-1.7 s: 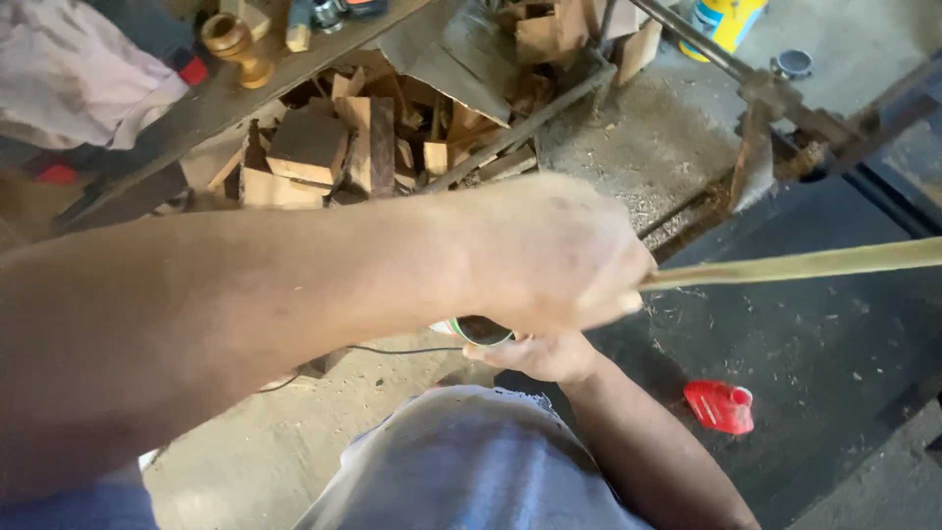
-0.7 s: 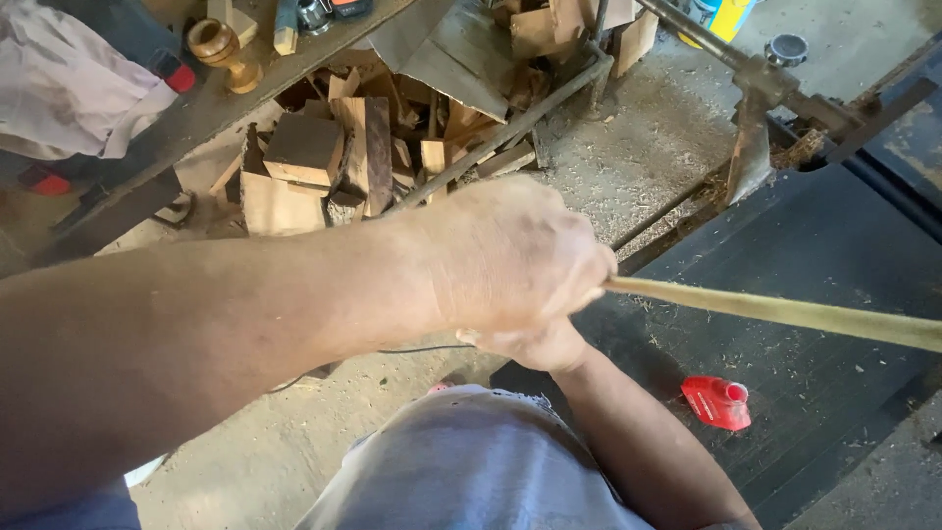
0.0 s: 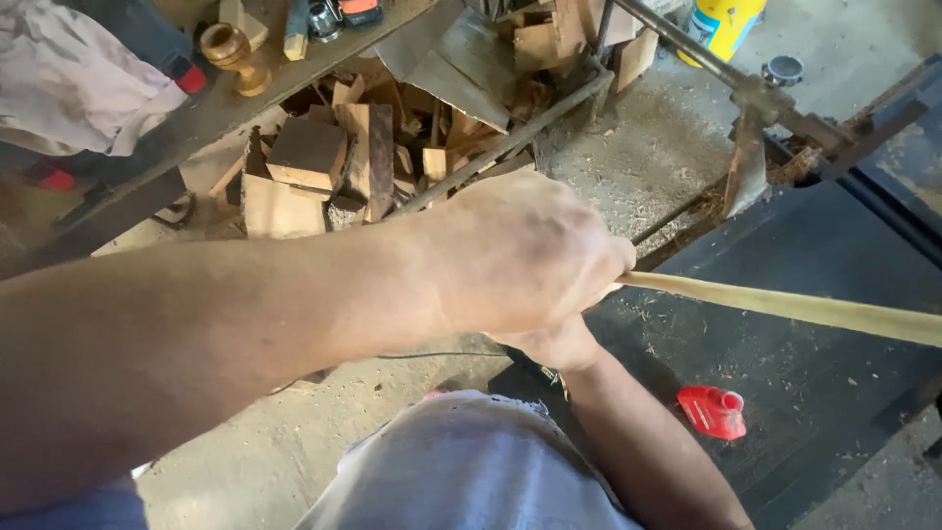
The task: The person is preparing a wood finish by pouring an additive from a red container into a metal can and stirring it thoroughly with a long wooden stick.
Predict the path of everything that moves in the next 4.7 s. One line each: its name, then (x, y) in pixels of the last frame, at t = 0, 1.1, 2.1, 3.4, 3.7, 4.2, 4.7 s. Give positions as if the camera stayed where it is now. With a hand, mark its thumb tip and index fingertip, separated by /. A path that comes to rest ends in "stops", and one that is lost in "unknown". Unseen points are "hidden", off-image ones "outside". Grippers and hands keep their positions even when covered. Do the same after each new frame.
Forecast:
long wooden stick: (758, 300) (337, 321) (356, 273) (438, 299) (446, 283) (455, 292) (383, 298)
open metal can with yellow label: hidden (540, 301) (593, 315) (600, 341) (602, 341) (604, 339) (598, 345)
left hand: (598, 257)/(567, 291) (456, 305)/(466, 309) (430, 278)/(442, 286) (509, 312)/(516, 314) (514, 300)/(516, 305) (525, 312)/(530, 310) (429, 302)/(442, 302)
right hand: (485, 339)/(480, 302) (513, 326)/(557, 268) (568, 330)/(616, 294) (573, 353)/(617, 318) (574, 352)/(620, 317) (575, 349)/(619, 316) (570, 363)/(619, 322)

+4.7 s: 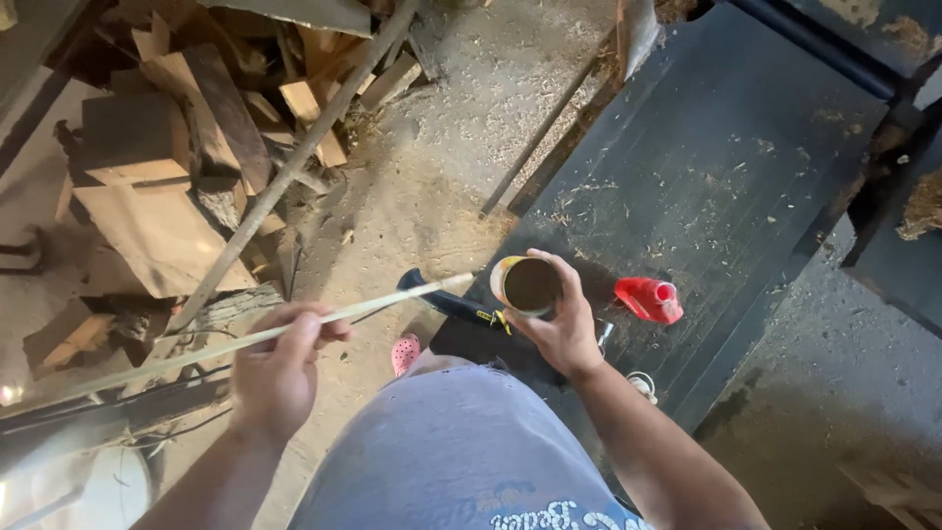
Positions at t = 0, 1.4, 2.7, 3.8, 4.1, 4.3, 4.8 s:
long wooden stick: (250, 340) (168, 399) (343, 473) (869, 326) outside outside outside
open metal can with yellow label: (525, 286) (456, 437) outside outside outside outside outside
left hand: (315, 319)/(330, 312) (194, 378)/(216, 365) (357, 462)/(381, 459) (939, 321)/outside outside outside outside
right hand: (502, 315)/(540, 254) (467, 512)/(463, 376) outside outside outside outside outside

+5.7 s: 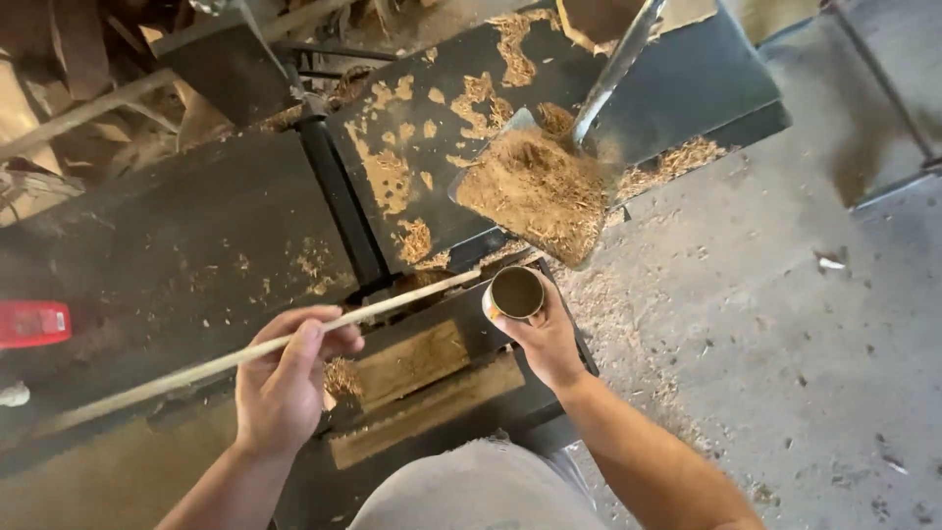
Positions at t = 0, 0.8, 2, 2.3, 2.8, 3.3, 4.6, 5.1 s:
long wooden stick: (265, 347) (280, 209) (349, 466) (272, 484) outside outside outside (499, 509)
open metal can with yellow label: (514, 296) (489, 274) (479, 346) (471, 385) (470, 427) (464, 439) (481, 429) (555, 407)
left hand: (312, 328)/(340, 317) (393, 198)/(409, 201) (438, 382)/(450, 385) (421, 430)/(406, 466) (428, 517)/outside (412, 521)/outside outside (556, 479)/(554, 478)
right hand: (498, 319)/(522, 273) (467, 296)/(495, 261) (466, 383)/(479, 312) (458, 422)/(469, 347) (457, 466)/(465, 389) (452, 477)/(455, 396) (471, 472)/(475, 393) (538, 436)/(560, 372)

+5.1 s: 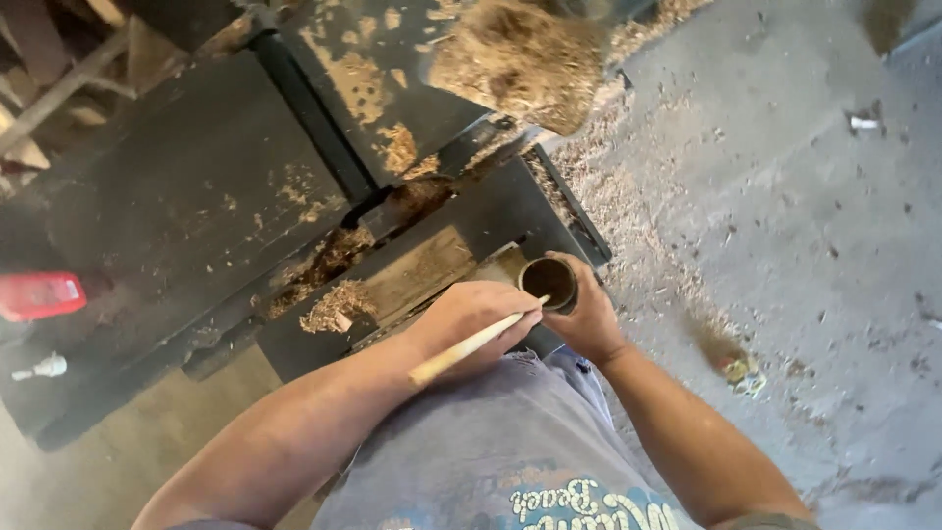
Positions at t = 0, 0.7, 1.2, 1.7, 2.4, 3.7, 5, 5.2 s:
long wooden stick: (478, 339) (479, 310) (489, 287) (519, 336) (491, 329) (474, 334) (469, 348) (482, 330)
left hand: (534, 314)/(533, 315) (552, 297)/(537, 309) (558, 294)/(549, 305) (550, 299)/(536, 308) (563, 299)/(549, 315) (557, 301)/(561, 304) (543, 299)/(540, 303) (543, 305)/(534, 315)

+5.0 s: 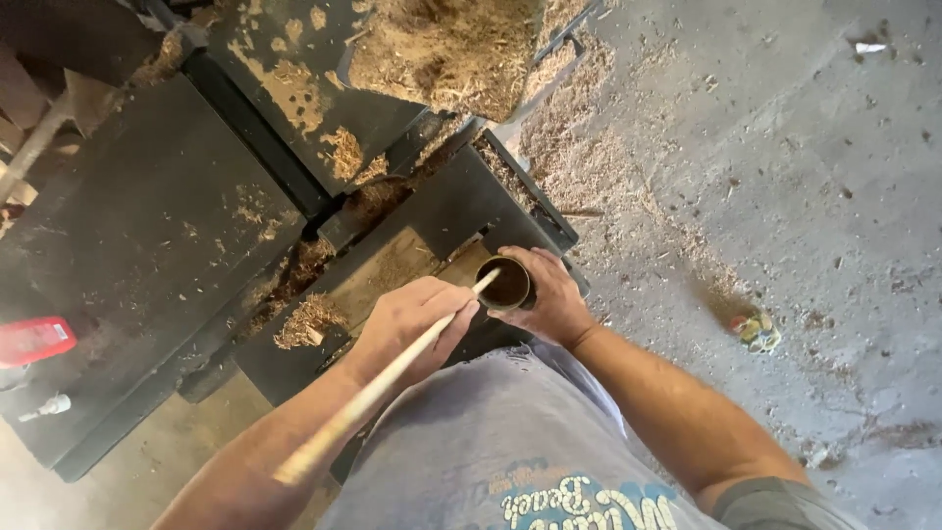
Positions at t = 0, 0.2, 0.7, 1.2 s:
long wooden stick: (400, 364) (414, 343) (414, 353) (395, 322)

